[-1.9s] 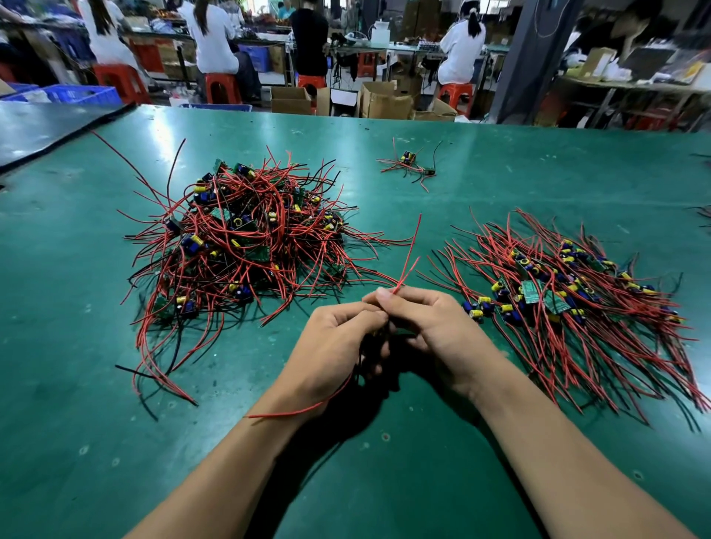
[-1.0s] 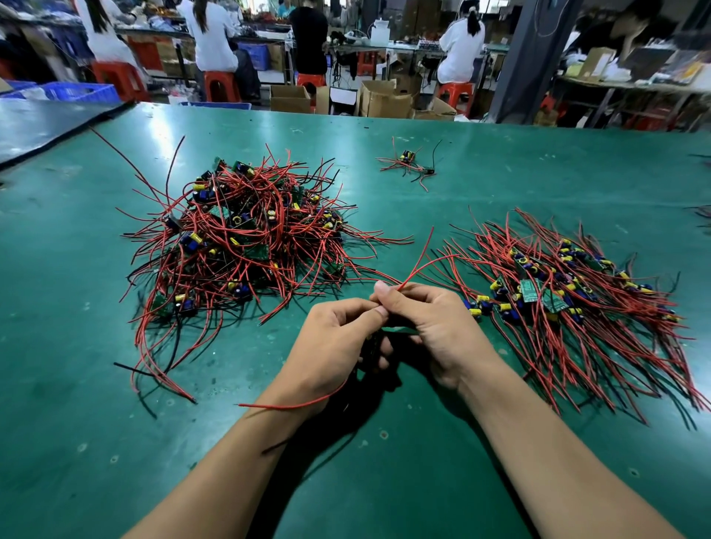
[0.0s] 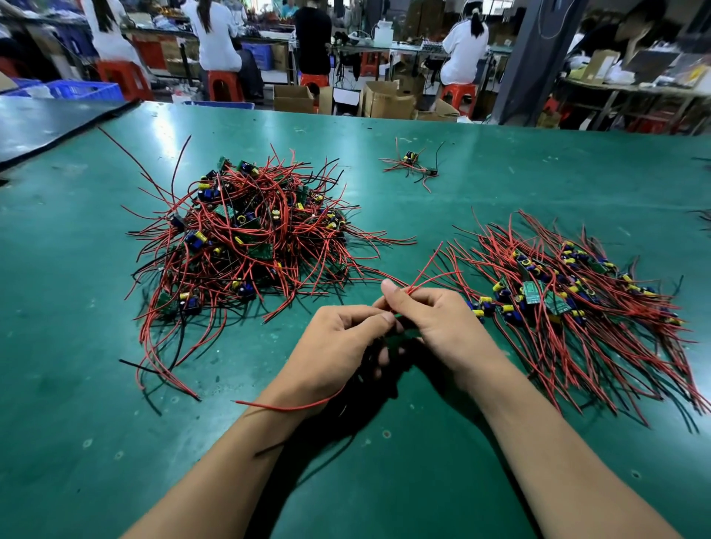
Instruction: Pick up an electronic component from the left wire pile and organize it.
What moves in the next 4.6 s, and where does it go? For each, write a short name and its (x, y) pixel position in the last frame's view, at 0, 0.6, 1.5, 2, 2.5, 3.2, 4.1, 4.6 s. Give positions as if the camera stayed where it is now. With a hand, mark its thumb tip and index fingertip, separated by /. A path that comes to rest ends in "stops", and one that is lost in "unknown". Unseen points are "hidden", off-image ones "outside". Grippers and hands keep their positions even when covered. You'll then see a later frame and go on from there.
small circuit board with red and black wires: (372, 353) (362, 346) (375, 355) (366, 355) (369, 356) (368, 355) (380, 344) (364, 284)
left hand: (389, 317)/(404, 337) (377, 312)/(396, 316) (388, 312)/(398, 330) (391, 311)/(397, 332) (385, 309)/(393, 331) (387, 313)/(393, 333) (383, 310)/(387, 314) (343, 271)/(341, 276)
right hand: (380, 280)/(372, 309) (400, 293)/(392, 289) (384, 275)/(395, 308) (396, 269)/(385, 290) (445, 248)/(407, 287) (392, 283)/(380, 300) (432, 256)/(407, 283) (375, 292)/(371, 297)

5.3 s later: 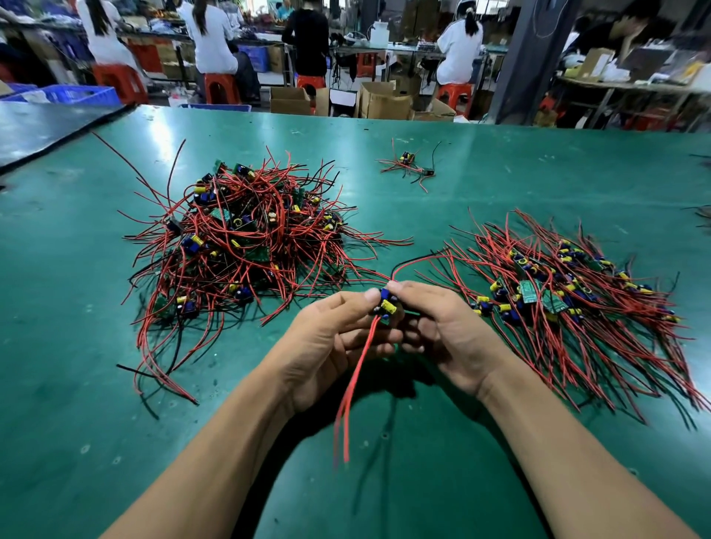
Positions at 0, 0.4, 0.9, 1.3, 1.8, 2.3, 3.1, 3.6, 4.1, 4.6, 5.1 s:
small circuit board with red and black wires: (387, 306) (391, 328) (376, 337) (370, 336) (372, 348) (370, 340) (381, 365) (376, 352) (383, 375) (383, 332) (391, 309)
left hand: (380, 298)/(387, 303) (389, 316)/(399, 318) (388, 315)/(394, 322) (379, 315)/(395, 328) (396, 324)/(402, 336) (385, 309)/(393, 321) (410, 339)/(409, 351) (391, 327)/(393, 344) (410, 351)/(407, 367) (377, 296)/(391, 311) (345, 270)/(374, 270)
right hand: (385, 286)/(378, 298) (383, 295)/(384, 295) (382, 286)/(397, 303) (374, 283)/(356, 306) (404, 268)/(400, 307) (382, 288)/(366, 302) (400, 276)/(414, 306) (383, 287)/(371, 311) (437, 256)/(442, 291) (458, 240)/(402, 281) (369, 314)/(378, 280)

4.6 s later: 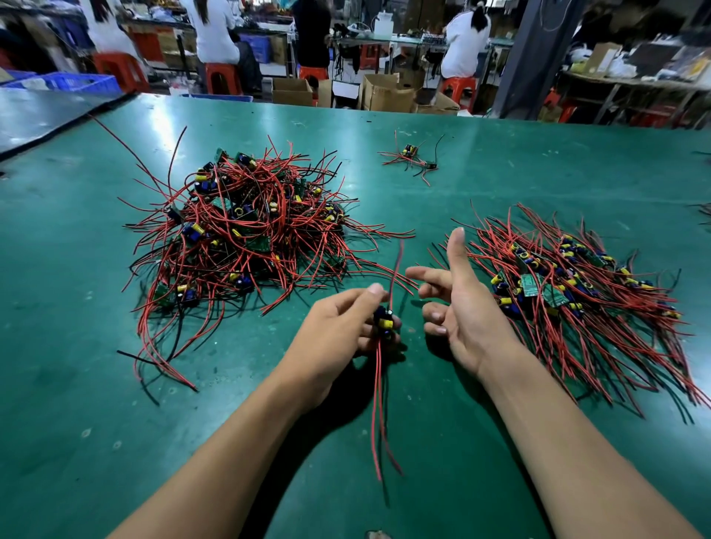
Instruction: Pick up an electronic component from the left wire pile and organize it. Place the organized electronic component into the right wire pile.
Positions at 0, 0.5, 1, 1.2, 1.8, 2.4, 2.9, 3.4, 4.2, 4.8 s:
small circuit board with red and black wires: (383, 323) (392, 300) (459, 301) (485, 301) stops
small circuit board with red and black wires: hidden hidden hidden hidden hidden (352, 280) (362, 288) (365, 273) (357, 288) (363, 295)
left hand: (378, 287)/(392, 302) (346, 260)/(375, 261) (352, 268)/(373, 266) (350, 269)/(369, 269) (353, 281)/(359, 305) (346, 285)/(353, 300) (351, 296)/(357, 285) (348, 288)/(356, 285) (356, 291)/(356, 275) (362, 301)/(373, 284)
right hand: (461, 232)/(403, 273) (370, 305)/(379, 271) (412, 294)/(414, 269) (399, 297)/(407, 287) (374, 272)/(370, 267) (372, 304)/(383, 314) (359, 295)/(365, 276) (371, 282)/(363, 266) (364, 271)/(359, 285) (364, 270)/(355, 290)

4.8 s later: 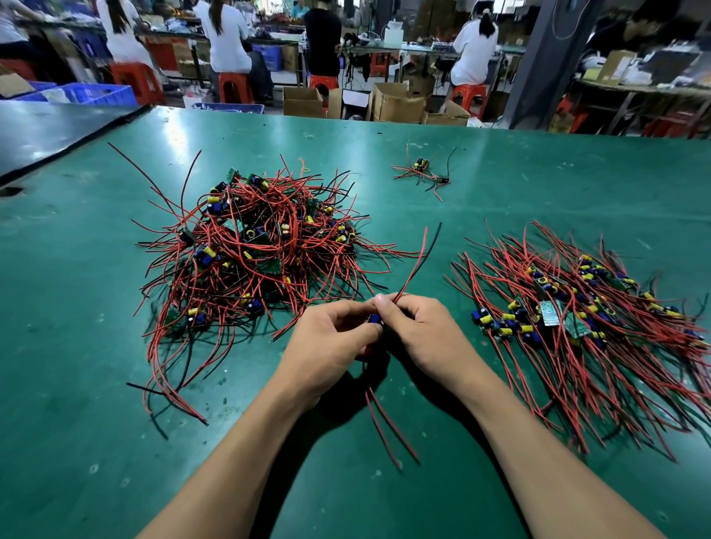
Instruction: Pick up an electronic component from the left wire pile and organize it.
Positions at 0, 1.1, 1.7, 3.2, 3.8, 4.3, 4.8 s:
small circuit board with red and black wires: (374, 322) (370, 347) (367, 346) (355, 355) (361, 338) (354, 310) (405, 315)
left hand: (374, 329)/(385, 311) (375, 328)/(375, 341) (380, 326)/(391, 340) (381, 332)/(381, 356) (365, 307)/(375, 320) (349, 283)/(351, 292) (385, 306)/(403, 336)
right hand: (376, 296)/(366, 316) (385, 291)/(367, 310) (371, 301)/(355, 320) (422, 274)/(407, 293) (405, 285)/(390, 312) (360, 310)/(379, 343) (419, 285)/(442, 333)

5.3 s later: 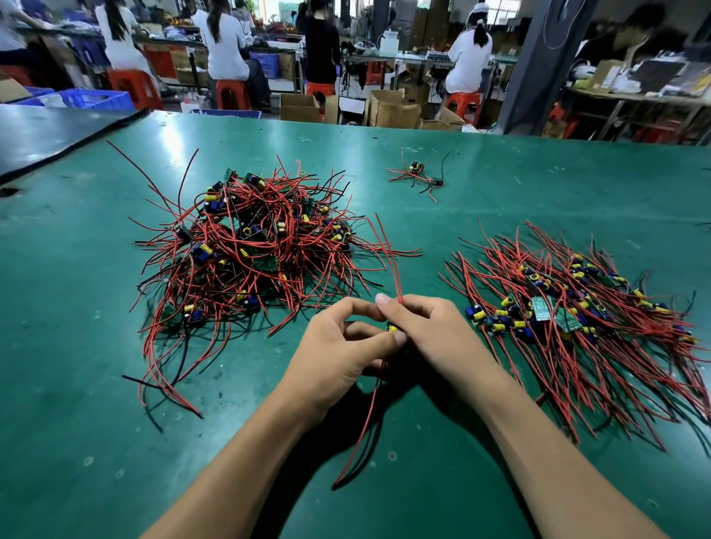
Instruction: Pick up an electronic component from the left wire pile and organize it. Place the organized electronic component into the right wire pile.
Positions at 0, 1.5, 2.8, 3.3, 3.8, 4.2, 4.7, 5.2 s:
small circuit board with red and black wires: (393, 331) (365, 358) (370, 339) (379, 326) (420, 321) (449, 317) (484, 312) (484, 312)
left hand: (401, 338)/(387, 321) (383, 322)/(390, 335) (365, 286)/(387, 311) (339, 274)/(384, 289) (358, 291)/(377, 307) (330, 304)/(320, 268) (343, 298)/(334, 278) (331, 292)/(335, 282)
right hand: (375, 295)/(371, 322) (425, 266)/(382, 282) (447, 253)/(398, 279) (364, 325)/(372, 284) (445, 292)/(464, 265) (421, 304)/(434, 291) (382, 314)/(383, 312) (378, 318)/(377, 322)

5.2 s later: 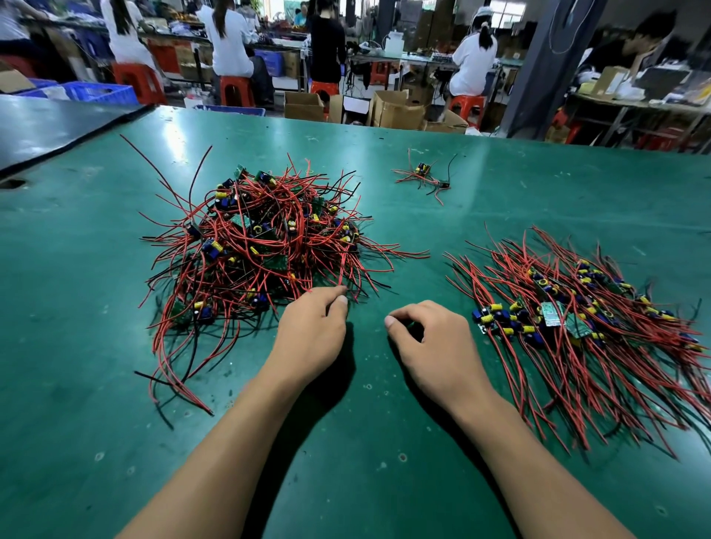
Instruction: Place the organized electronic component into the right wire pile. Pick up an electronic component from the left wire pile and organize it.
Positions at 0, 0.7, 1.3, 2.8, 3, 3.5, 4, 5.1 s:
small circuit board with red and black wires: hidden (418, 303) (396, 327) (384, 362) (385, 360) (376, 357) (379, 373) (376, 300)
left hand: (341, 292)/(345, 282) (421, 372)/(437, 386) (394, 311)/(397, 325) (403, 338)/(409, 351) (398, 335)/(408, 344) (398, 336)/(408, 348) (409, 352)/(418, 364) (365, 289)/(367, 293)
right hand: (387, 319)/(386, 323) (426, 288)/(416, 291) (394, 294)/(378, 307) (422, 279)/(399, 301) (428, 272)/(400, 300) (409, 285)/(389, 312) (446, 274)/(455, 306) (382, 299)/(384, 330)

